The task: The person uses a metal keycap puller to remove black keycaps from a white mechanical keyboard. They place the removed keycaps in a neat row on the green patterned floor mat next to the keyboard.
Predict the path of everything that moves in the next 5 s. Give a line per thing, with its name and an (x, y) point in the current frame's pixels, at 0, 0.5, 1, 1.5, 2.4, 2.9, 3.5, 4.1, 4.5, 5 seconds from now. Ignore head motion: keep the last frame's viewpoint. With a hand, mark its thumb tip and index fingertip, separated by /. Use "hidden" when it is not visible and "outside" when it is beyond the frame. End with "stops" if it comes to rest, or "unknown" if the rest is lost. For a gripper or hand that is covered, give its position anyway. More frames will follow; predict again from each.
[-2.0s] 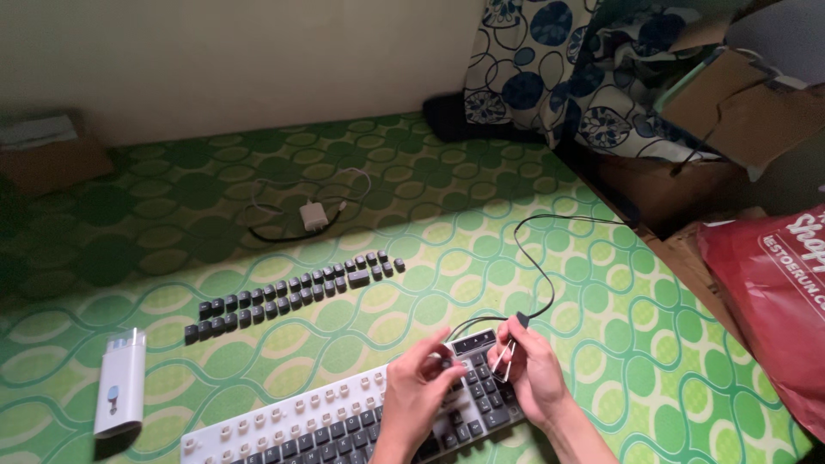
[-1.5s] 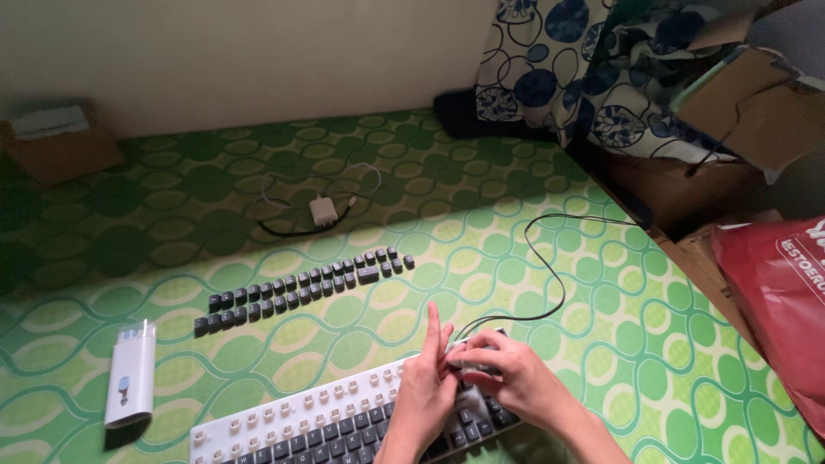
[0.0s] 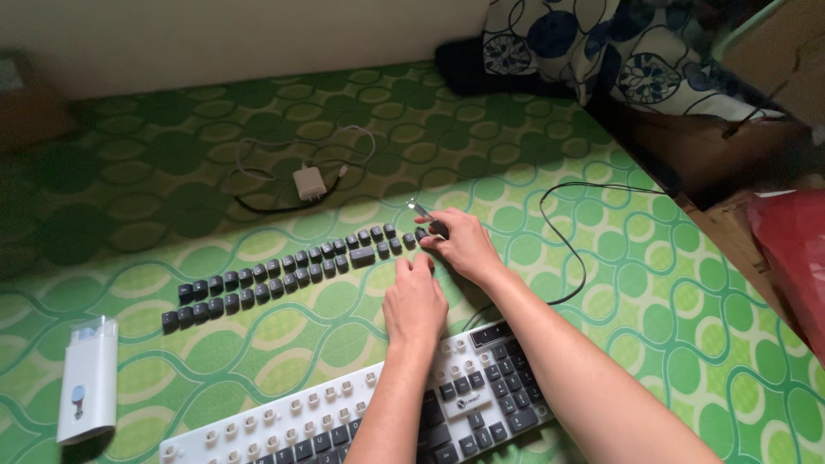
black-handled metal keycap puller: (432, 222) (433, 223) (488, 274) (524, 322) (532, 350) (533, 355) (527, 348) (535, 331) (514, 333) (495, 325)
black keycap: hidden hidden hidden hidden hidden hidden hidden (478, 355) (487, 350) (476, 338)
left hand: (434, 281)/(427, 267) (439, 299)/(432, 268) (452, 318)/(458, 300) (492, 361)/(484, 340) (496, 368)/(484, 349) (500, 371)/(489, 347) (499, 366)/(489, 344) (484, 349)/(477, 333) (488, 352)/(490, 337) (472, 330)/(476, 315)
right hand: (425, 243)/(421, 221) (426, 244)/(425, 222) (490, 253)/(480, 245) (519, 318)/(525, 302) (521, 345)/(512, 341) (522, 350)/(516, 343) (524, 343)/(518, 337) (532, 329)/(515, 325) (516, 326)/(502, 329) (474, 344)/(466, 321)

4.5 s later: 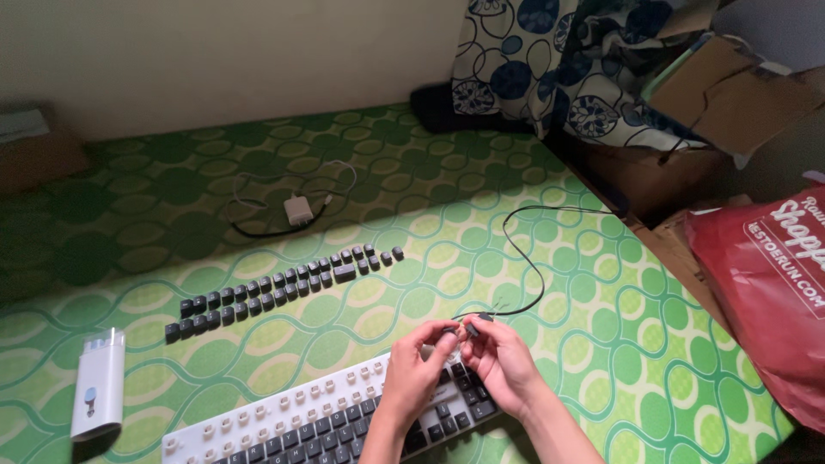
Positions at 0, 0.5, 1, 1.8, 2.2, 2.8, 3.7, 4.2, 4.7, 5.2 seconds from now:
black-handled metal keycap puller: (476, 325) (457, 316) (429, 240) (417, 236) (458, 234) (506, 317) (498, 339) (507, 346) (490, 328) (493, 314)
black keycap: (449, 333) (435, 321) (407, 246) (401, 240) (408, 249) stops
left hand: (451, 338)/(454, 327) (438, 321)/(443, 310) (430, 316)/(434, 311) (433, 318)/(438, 316) (438, 327)/(437, 316) (477, 354)/(463, 327) (475, 356)/(467, 338) (478, 358)/(467, 339) (474, 355)/(466, 336) (441, 327)/(450, 324)
right hand: (477, 318)/(466, 322) (440, 333)/(434, 313) (420, 254)/(418, 239) (409, 249)/(406, 232) (457, 233)/(445, 242) (496, 315)/(494, 307) (485, 334)/(483, 329) (497, 340)/(490, 341) (484, 326)/(484, 318) (492, 308)/(479, 309)

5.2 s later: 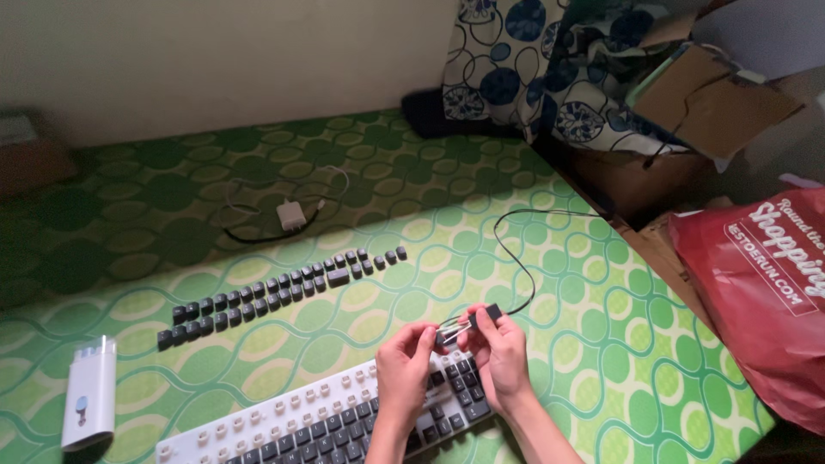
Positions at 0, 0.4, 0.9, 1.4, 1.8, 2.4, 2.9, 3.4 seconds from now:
black-handled metal keycap puller: (485, 316) (484, 320) (487, 323) (487, 333) (495, 334) (496, 333) (488, 319) (445, 321)
black keycap: (441, 339) (441, 342) (443, 336) (443, 335) (443, 335) (447, 335) (427, 326) (429, 325)
left hand: (433, 330)/(442, 326) (433, 335)/(446, 332) (447, 340)/(443, 330) (439, 334)/(442, 324) (452, 340)/(441, 326) (459, 346)/(451, 326) (428, 329)/(432, 316) (425, 328)/(420, 308)
right hand: (484, 311)/(471, 311) (480, 316)/(466, 319) (485, 320)/(472, 318) (481, 325)/(474, 323) (489, 327)/(483, 325) (496, 327)/(487, 326) (481, 309)/(471, 313) (428, 337)/(426, 317)

